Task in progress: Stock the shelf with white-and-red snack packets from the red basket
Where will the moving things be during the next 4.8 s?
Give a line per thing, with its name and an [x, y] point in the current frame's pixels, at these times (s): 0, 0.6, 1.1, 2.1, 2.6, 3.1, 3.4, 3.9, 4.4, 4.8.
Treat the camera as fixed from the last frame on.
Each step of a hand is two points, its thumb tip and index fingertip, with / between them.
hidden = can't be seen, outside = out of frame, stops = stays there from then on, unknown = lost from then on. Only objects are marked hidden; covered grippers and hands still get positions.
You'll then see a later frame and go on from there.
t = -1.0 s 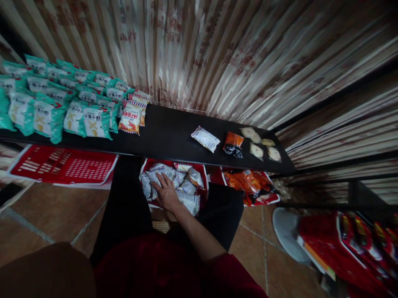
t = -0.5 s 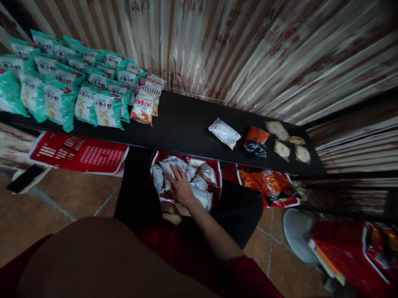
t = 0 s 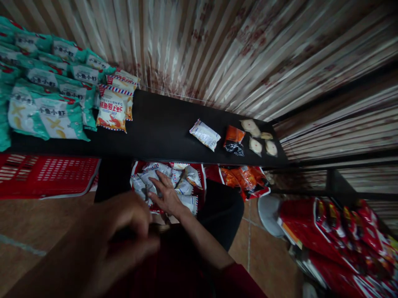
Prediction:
white-and-red snack packet: [155, 176] [155, 176] [152, 182] [161, 180] [162, 171] [164, 156] [165, 153] [153, 157] [144, 155] [140, 156]
left hand: [146, 198]/[142, 196] [174, 207]/[175, 205] [149, 186]/[149, 186] [162, 176]/[159, 172] [150, 163]/[157, 164] [149, 145]/[156, 152] [149, 142]/[150, 146] [134, 152]/[145, 151] [134, 157]/[140, 156] [134, 152]/[137, 152]
right hand: [149, 194]/[150, 179] [168, 174]/[159, 175] [156, 181]/[162, 170] [167, 186]/[173, 169] [167, 182]/[164, 170] [166, 168]/[170, 157] [165, 165]/[173, 154] [151, 172]/[159, 155] [146, 177]/[145, 160] [152, 171]/[154, 158]

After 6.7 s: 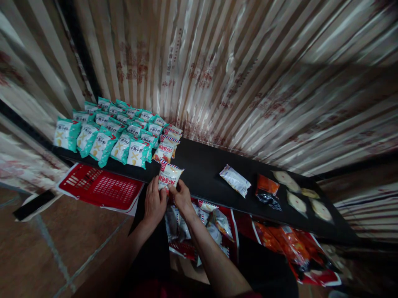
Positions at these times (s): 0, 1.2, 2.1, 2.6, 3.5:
white-and-red snack packet: [169, 178] [163, 160] [161, 156] stops
left hand: [162, 189]/[159, 176] [160, 183]/[158, 168] [159, 181]/[158, 166] [160, 180]/[161, 166] [161, 170]/[162, 159]
right hand: [169, 185]/[170, 179] [164, 165]/[167, 159] [162, 162]/[165, 155] [173, 163]/[175, 157] [172, 158]/[172, 151]

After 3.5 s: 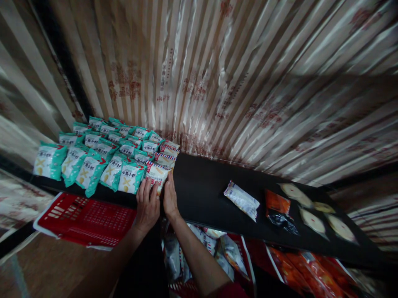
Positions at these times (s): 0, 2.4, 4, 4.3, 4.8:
white-and-red snack packet: hidden hidden outside [212, 283] [213, 264]
left hand: [157, 197]/[158, 184] [160, 194]/[157, 181] outside/[205, 290] [202, 280]/[197, 268] [202, 264]/[195, 252]
right hand: [169, 182]/[169, 172] [185, 162]/[181, 158] [230, 280]/[222, 270] [236, 272]/[229, 259] [237, 269]/[225, 258]

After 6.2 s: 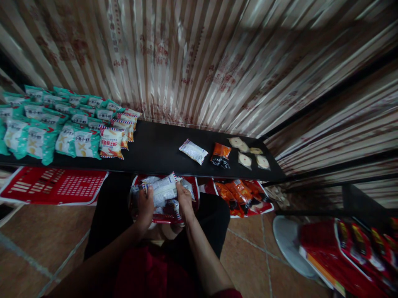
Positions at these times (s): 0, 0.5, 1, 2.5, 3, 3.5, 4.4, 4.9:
right hand: [178, 182]/[172, 188] [169, 186]/[167, 184] [170, 182]/[170, 182] unknown

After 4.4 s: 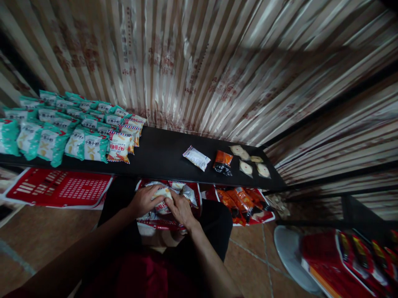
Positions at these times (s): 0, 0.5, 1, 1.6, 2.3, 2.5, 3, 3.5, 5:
white-and-red snack packet: [162, 198] [162, 197] [165, 189] [165, 174] [162, 160] [160, 155] [159, 151] [157, 142] [154, 128]
left hand: [163, 196]/[164, 188] [165, 189]/[164, 185] [160, 174]/[159, 171] [163, 173]/[163, 173] [159, 161]/[158, 160] [157, 156]/[156, 156] [156, 152]/[153, 151] [153, 146]/[151, 143] [153, 137]/[154, 133]

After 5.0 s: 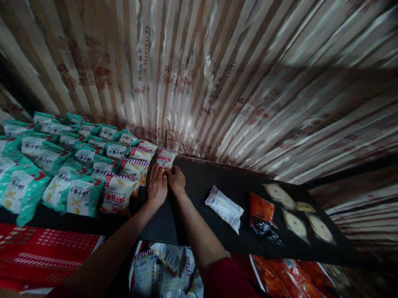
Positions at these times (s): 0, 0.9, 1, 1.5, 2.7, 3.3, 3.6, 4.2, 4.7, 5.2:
left hand: [164, 176]/[165, 168] [162, 175]/[164, 167] [162, 175]/[164, 167] [162, 175]/[163, 167] [163, 176]/[165, 167] [172, 198]/[176, 190] [175, 229]/[181, 215] [175, 277]/[180, 257] [165, 280]/[171, 257] [157, 282]/[163, 265]
right hand: [167, 169]/[170, 168] [166, 167]/[170, 162] [165, 167]/[170, 162] [165, 167]/[168, 164] [166, 169]/[172, 165] [178, 189]/[177, 182] [183, 215]/[177, 207] [184, 264]/[175, 249] [174, 276]/[170, 255] [171, 279]/[166, 257]

